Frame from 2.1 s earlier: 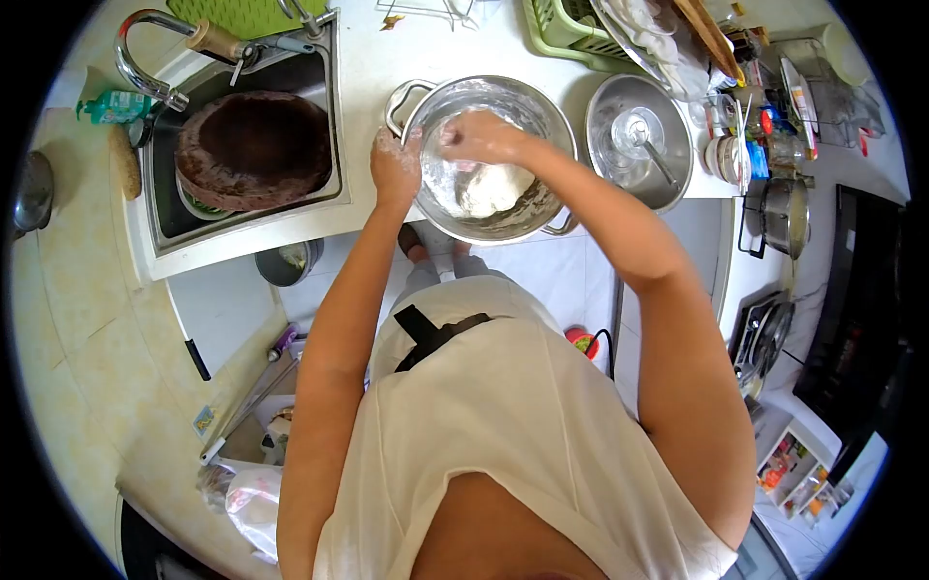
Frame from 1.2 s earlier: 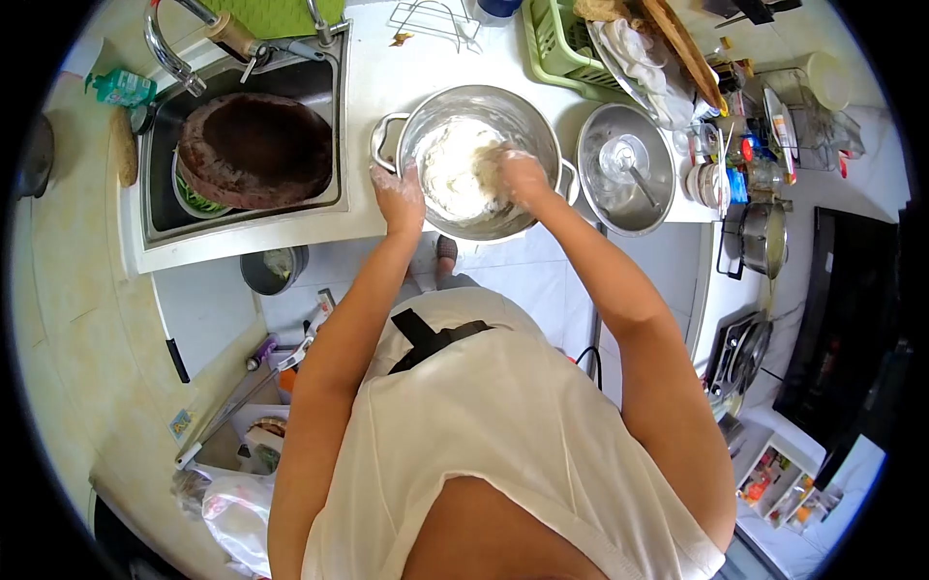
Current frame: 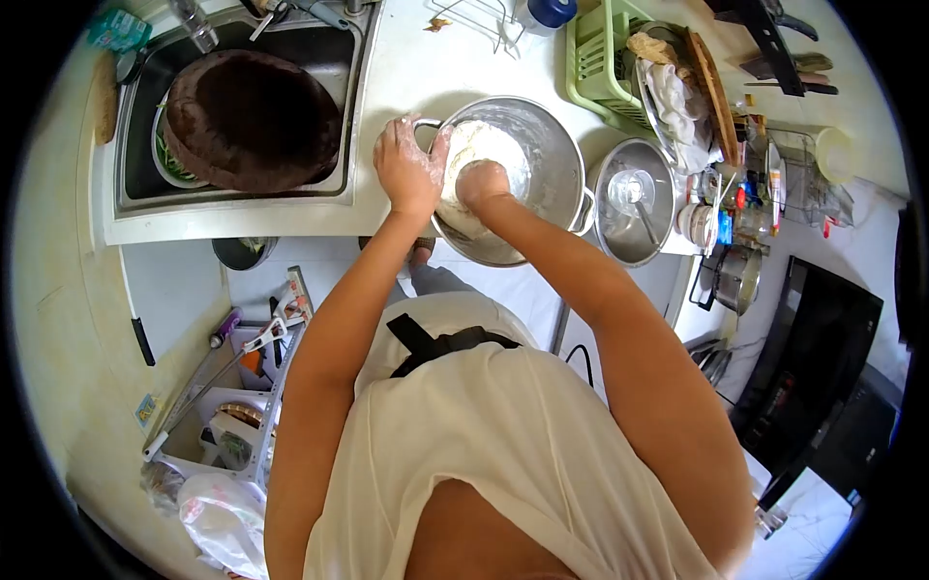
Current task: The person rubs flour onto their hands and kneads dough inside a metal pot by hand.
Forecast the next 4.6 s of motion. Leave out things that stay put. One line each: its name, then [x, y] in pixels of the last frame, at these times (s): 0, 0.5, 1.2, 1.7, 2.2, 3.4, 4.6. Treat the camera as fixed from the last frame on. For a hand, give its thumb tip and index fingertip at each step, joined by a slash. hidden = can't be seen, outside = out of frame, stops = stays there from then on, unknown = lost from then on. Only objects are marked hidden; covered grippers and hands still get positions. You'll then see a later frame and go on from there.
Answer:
lump of white dough: [470, 177] [471, 180] [471, 182] [475, 184] [473, 178] [474, 160] [478, 159]
right hand: [468, 183]/[472, 184] [497, 123]/[498, 131] [461, 190]/[466, 185] [474, 141]/[479, 138] [495, 194]/[496, 200] [500, 213]/[510, 210] [475, 170]/[474, 168]

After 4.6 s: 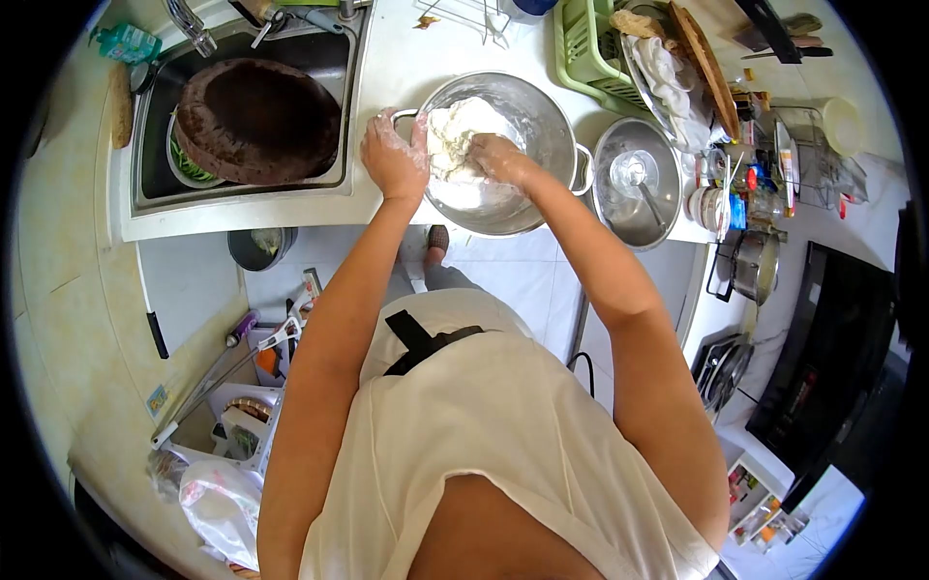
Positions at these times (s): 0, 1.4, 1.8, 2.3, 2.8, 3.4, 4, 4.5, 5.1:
lump of white dough: [463, 141] [455, 142] [455, 142] [458, 154] [458, 148] [459, 172] [455, 165] [463, 184] [461, 169]
left hand: [423, 118]/[395, 114] [421, 121]/[395, 114] [422, 120]/[394, 114] [427, 110]/[403, 100] [432, 99]/[408, 80] [423, 125]/[395, 120] [428, 120]/[397, 113] [434, 114]/[404, 105] [436, 111]/[408, 104]
right hand: [464, 153]/[464, 152] [444, 108]/[461, 104] [456, 97]/[469, 100] [457, 137]/[462, 126] [465, 110]/[474, 113] [436, 132]/[447, 138] [420, 150]/[427, 143] [448, 150]/[455, 141] [437, 156]/[438, 147]

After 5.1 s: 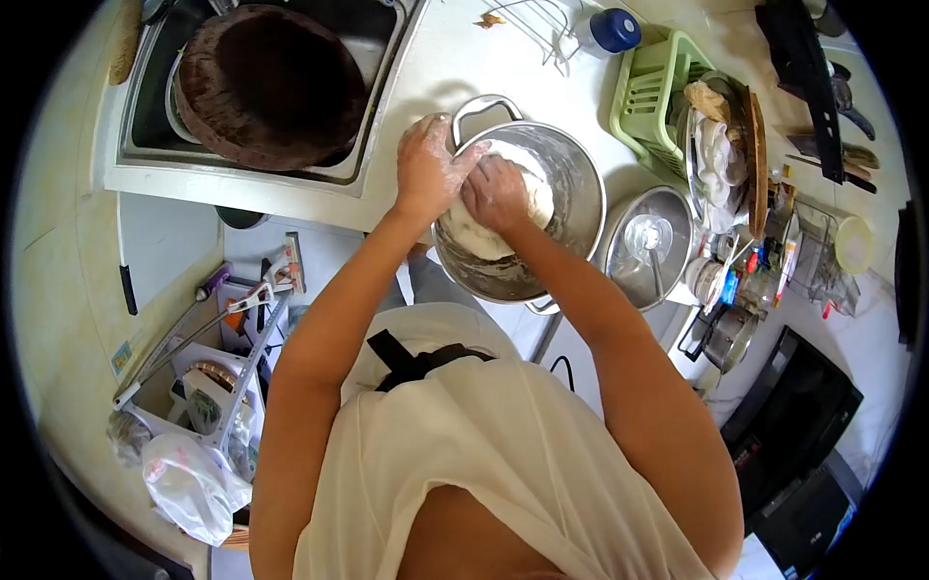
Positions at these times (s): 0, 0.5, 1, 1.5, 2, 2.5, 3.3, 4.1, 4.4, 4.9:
lump of white dough: [493, 210] [487, 194] [482, 242] [487, 210] [485, 238] [491, 225] [495, 241] [501, 209] [501, 209] [496, 215]
left hand: [487, 146]/[457, 124] [453, 189]/[436, 169] [451, 159]/[440, 150] stops
right hand: [468, 183]/[472, 174] [492, 135]/[495, 134] [486, 192]/[493, 186] [455, 180]/[458, 168] [462, 171]/[474, 172] [464, 211]/[464, 192] [483, 190]/[492, 175] [449, 174]/[447, 163] [441, 185]/[444, 184] [520, 221]/[519, 220]

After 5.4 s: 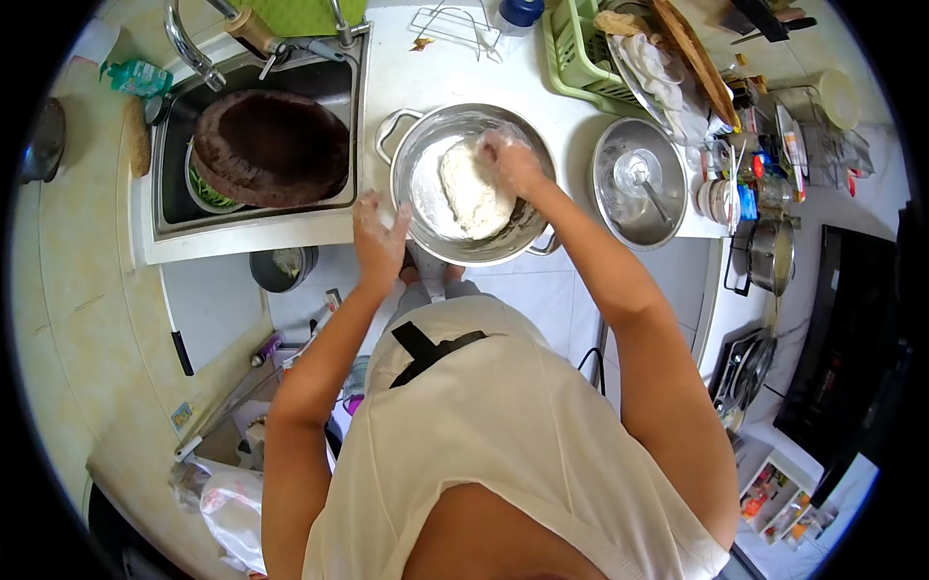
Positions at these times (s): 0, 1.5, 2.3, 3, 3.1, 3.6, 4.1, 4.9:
lump of white dough: [476, 187] [457, 212] [451, 206] [479, 211] [480, 208] [456, 199] [456, 198] [448, 209]
left hand: [408, 203]/[376, 185] [413, 147]/[398, 123] [412, 148]/[398, 123] [412, 147]/[392, 125] [412, 147]/[393, 125] [408, 147]/[391, 124] [405, 160]/[378, 148] [407, 163]/[384, 160]
right hand: [482, 157]/[479, 143] [423, 171]/[429, 158] [423, 170]/[429, 167] [443, 214]/[456, 207] [459, 202]/[461, 190] [419, 184]/[420, 174] [426, 149]/[439, 145] [412, 186]/[417, 177]

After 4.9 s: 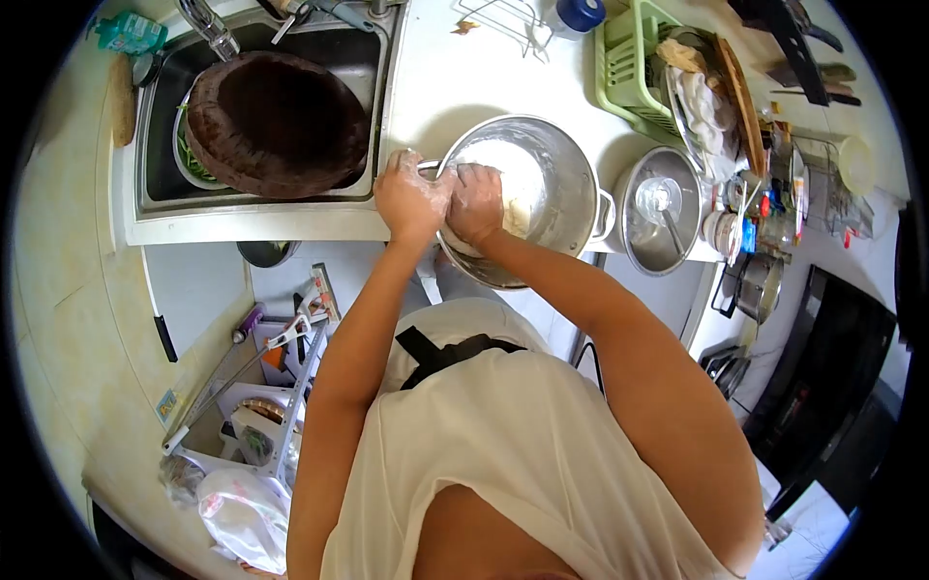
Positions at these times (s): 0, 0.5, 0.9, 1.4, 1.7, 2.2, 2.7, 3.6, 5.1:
two-handled steel pot: [515, 200] [513, 185] [512, 186] [509, 179] [504, 177] [502, 178] [494, 171] [497, 175] [498, 163]
lump of white dough: [482, 222] [475, 210] [492, 218] [480, 190] [477, 199] [474, 192] [468, 200] [474, 211] [490, 179]
left hand: [448, 170]/[421, 162] [440, 161]/[410, 160] [444, 160]/[414, 160] [440, 155]/[410, 160] [439, 187]/[410, 195] [431, 173]/[407, 162] [428, 179]/[409, 173] [429, 180]/[411, 172] [431, 171]/[414, 158]
right hand: [445, 192]/[452, 182] [439, 167]/[443, 155] [475, 201]/[481, 187] [446, 145]/[453, 139] [443, 137]/[449, 134] [490, 147]/[496, 159] [440, 165]/[450, 169] [455, 185]/[460, 169] [439, 162]/[436, 147]

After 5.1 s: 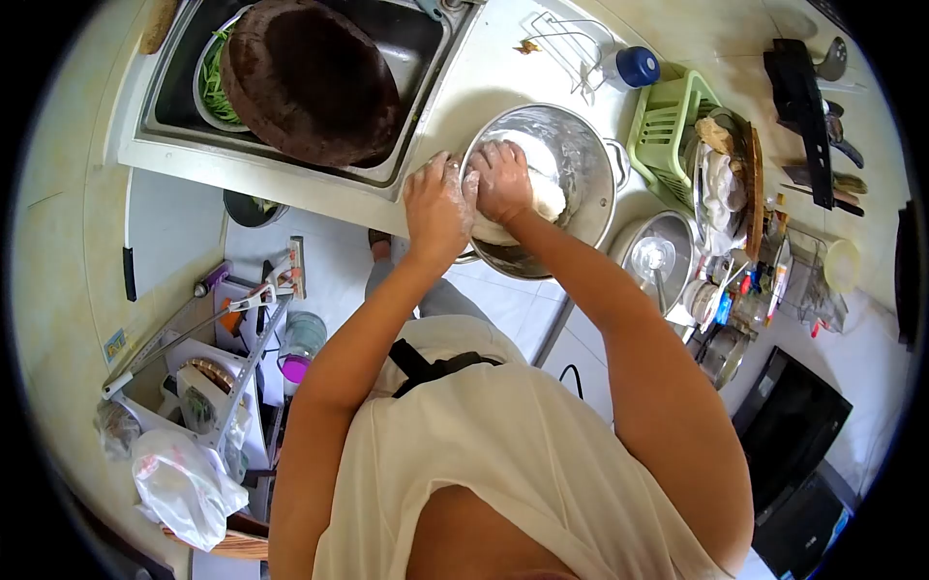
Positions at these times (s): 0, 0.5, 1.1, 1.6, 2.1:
lump of white dough: [517, 202] [504, 200] [485, 201] [491, 189] [500, 204]
left hand: [471, 178]/[456, 160] [469, 219]/[442, 190] [458, 191]/[438, 164] stops
right hand: [472, 171]/[474, 155] [529, 140]/[536, 141] [483, 209]/[490, 202] [481, 157]/[490, 160] [477, 210]/[483, 153]

